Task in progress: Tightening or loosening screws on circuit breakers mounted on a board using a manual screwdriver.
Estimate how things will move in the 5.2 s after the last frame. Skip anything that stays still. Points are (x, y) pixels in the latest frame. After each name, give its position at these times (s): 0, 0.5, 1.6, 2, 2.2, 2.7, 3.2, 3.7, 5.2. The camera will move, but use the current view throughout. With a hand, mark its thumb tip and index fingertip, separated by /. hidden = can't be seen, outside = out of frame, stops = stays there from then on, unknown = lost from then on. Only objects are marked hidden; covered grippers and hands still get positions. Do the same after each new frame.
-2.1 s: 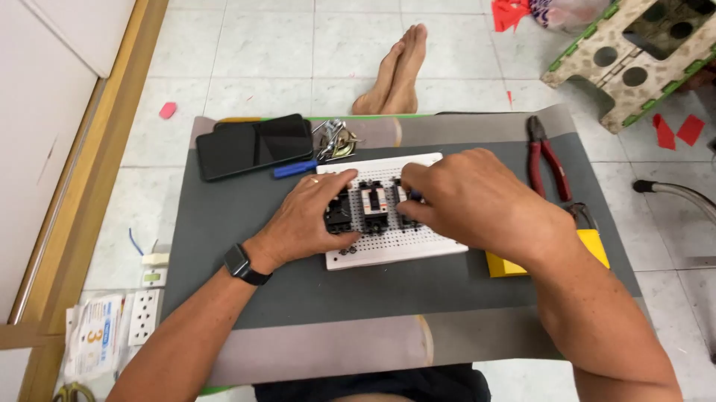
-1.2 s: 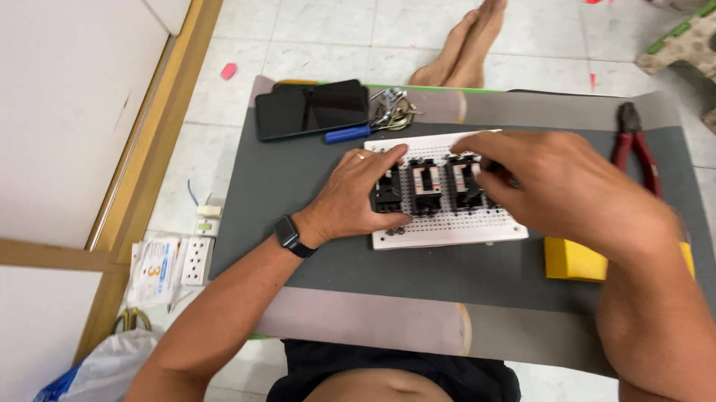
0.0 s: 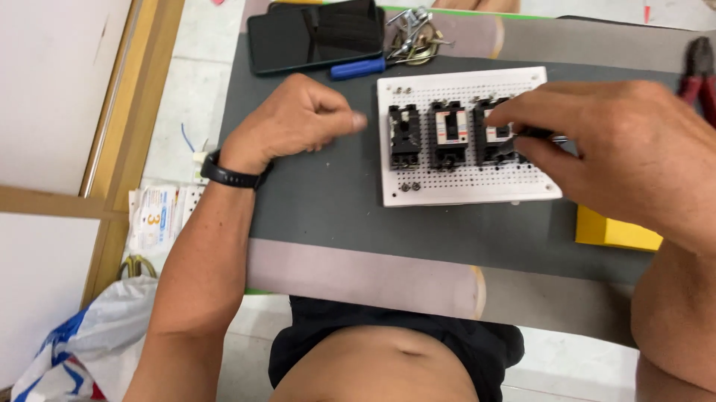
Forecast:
dark-handled screwdriver: (535, 134) (543, 127) (553, 124) (536, 118) (533, 128) (533, 132) (530, 130) (518, 146) (547, 130)
left hand: (358, 110)/(335, 134) (319, 170)/(284, 166) (329, 123)/(318, 125) (403, 103)/(401, 58) (417, 148)/(425, 87) (413, 152)/(426, 86) (401, 121)/(419, 79) (398, 112)/(421, 92) (405, 112)/(425, 102)
right hand: (538, 144)/(500, 122) (532, 129)/(520, 86) (542, 120)/(531, 87) (511, 119)/(516, 97) (525, 146)/(495, 103) (529, 126)/(509, 87) (522, 126)/(517, 106) (540, 158)/(487, 124) (528, 122)/(528, 112)

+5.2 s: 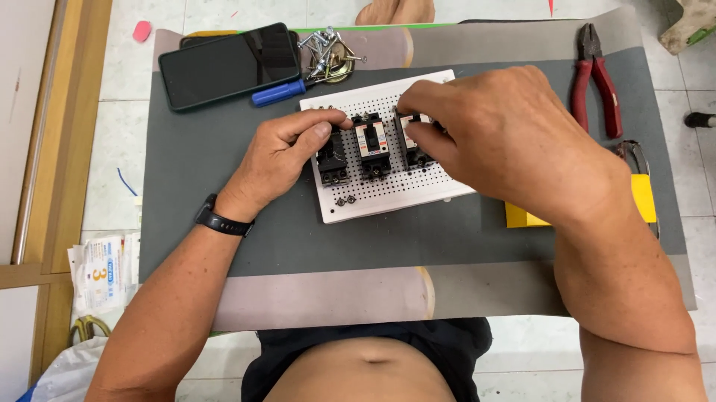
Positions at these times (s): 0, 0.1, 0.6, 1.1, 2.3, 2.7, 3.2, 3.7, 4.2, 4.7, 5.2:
dark-handled screwdriver: (439, 128) hidden hidden hidden (439, 129) (429, 144) (433, 131) (433, 130) (433, 129) (421, 131) (425, 131)
left hand: (324, 129)/(343, 117) (326, 130)/(343, 119) (325, 130)/(344, 119) (333, 138)/(345, 125) (338, 150)/(346, 127) (339, 151)/(347, 129) (338, 151)/(348, 131) (331, 155)/(351, 127) (330, 140)/(346, 127) (337, 146)/(346, 125) (338, 149)/(346, 128)
right hand: (421, 124)/(419, 115) (429, 143)/(397, 116) (416, 136)/(397, 115) (433, 156)/(396, 123) (429, 135)/(415, 98) (426, 153)/(387, 123) (414, 131)/(412, 110) (426, 159)/(393, 130) (417, 129)/(416, 117) (420, 129)/(408, 114) (429, 153)/(378, 128)

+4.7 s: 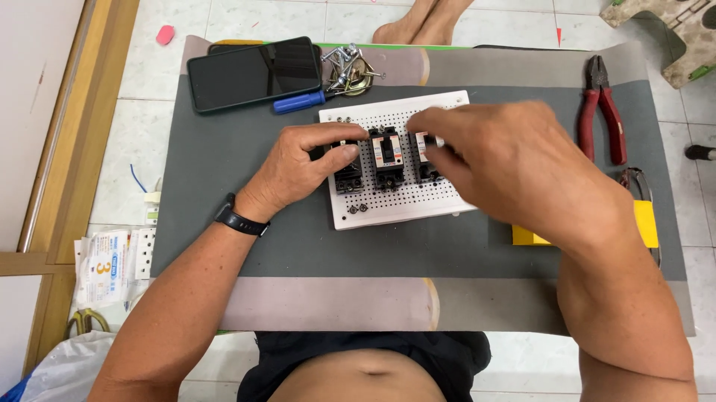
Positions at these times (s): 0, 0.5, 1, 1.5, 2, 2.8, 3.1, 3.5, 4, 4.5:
left hand: (353, 153)/(363, 134) (354, 156)/(363, 136) (354, 155)/(363, 135) (353, 154)/(361, 135) (353, 157)/(364, 136) (353, 159)/(362, 136) (348, 164)/(366, 111) (357, 162)/(365, 123) (364, 178)/(366, 129) (350, 203)/(365, 126)
right hand: (439, 141)/(428, 127) (447, 164)/(400, 138) (433, 150)/(418, 124) (441, 166)/(398, 141) (432, 167)/(388, 137) (439, 144)/(427, 110) (433, 150)/(423, 123) (434, 149)/(419, 125) (439, 173)/(392, 143) (423, 163)/(398, 128)

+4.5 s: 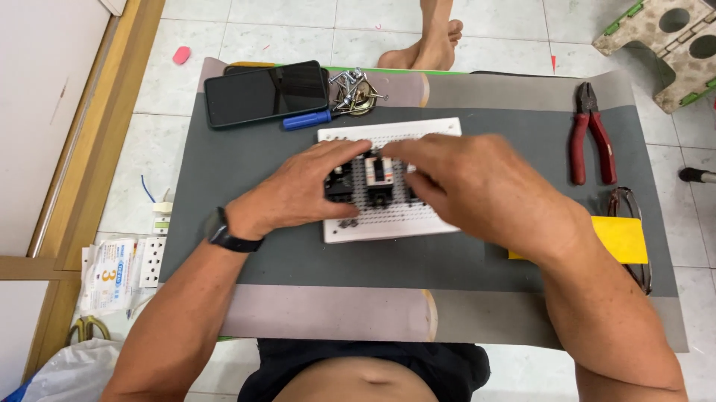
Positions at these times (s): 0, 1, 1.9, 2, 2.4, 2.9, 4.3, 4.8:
white perforated board with circuit breakers: (394, 180) (370, 180) (367, 183) (369, 184) (371, 183) stops
left hand: (349, 216)/(364, 144) (327, 222)/(330, 145) (327, 225)/(330, 161) stops
right hand: (418, 179)/(395, 146) (395, 174)/(400, 172) (402, 189)/(367, 158) (404, 183)/(382, 160) (393, 168)/(383, 147) (404, 179)/(367, 157) (409, 183)/(375, 140) (390, 164)/(391, 153)

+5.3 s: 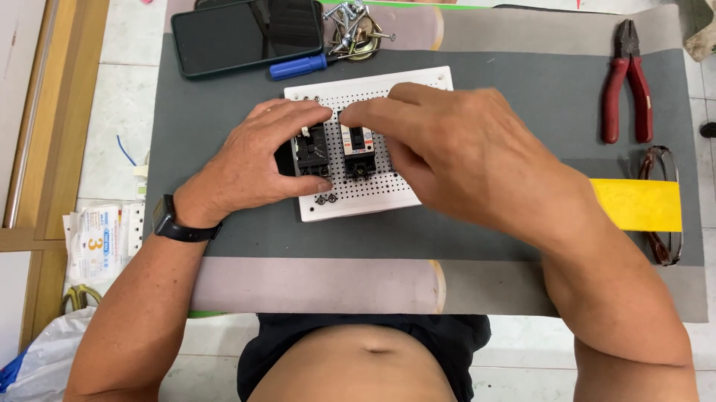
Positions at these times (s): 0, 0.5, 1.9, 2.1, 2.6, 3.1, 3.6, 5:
white perforated board with circuit breakers: (377, 143) (380, 144) (386, 143) (386, 143) (367, 150) (369, 150) (369, 150) (362, 150)
left hand: (321, 191)/(329, 114) (316, 208)/(331, 107) unknown
right hand: (395, 134)/(358, 115) (401, 150)/(362, 115) (416, 132)/(401, 115) (413, 141)/(379, 115) (403, 138)/(381, 107) (412, 150)/(365, 111) (408, 151)/(376, 119) (386, 136)/(356, 112)

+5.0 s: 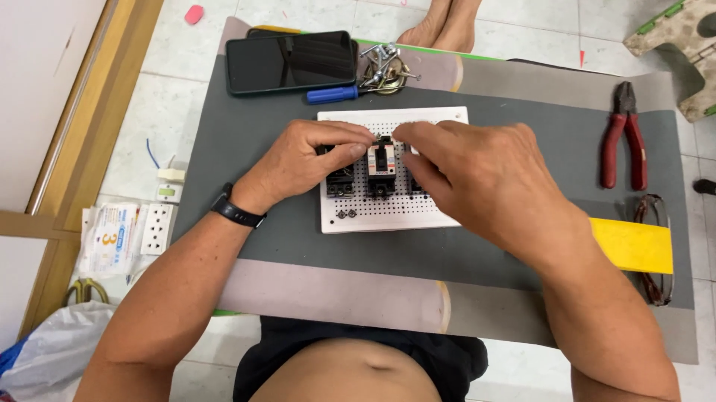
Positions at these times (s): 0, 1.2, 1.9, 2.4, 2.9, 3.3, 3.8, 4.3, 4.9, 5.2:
dark-handled screwdriver: hidden hidden (446, 157) (449, 162) (446, 163) (444, 167) (445, 163) (438, 170) hidden hidden
left hand: (362, 153)/(371, 146) (361, 155)/(372, 145) (361, 160)/(372, 147) (360, 163)/(371, 150) (342, 129)/(361, 133) (346, 131)/(362, 134) (347, 134)/(363, 135) (345, 136)/(361, 138) (344, 142)/(357, 137) (344, 144)/(359, 136)
right hand: (421, 158)/(398, 136) (422, 157)/(413, 133) (431, 165)/(415, 129) (436, 166)/(415, 130) (440, 173)/(412, 121) (443, 167)/(414, 141) (425, 160)/(403, 133) (443, 169)/(405, 140) (426, 157)/(403, 131) (429, 151)/(423, 119)

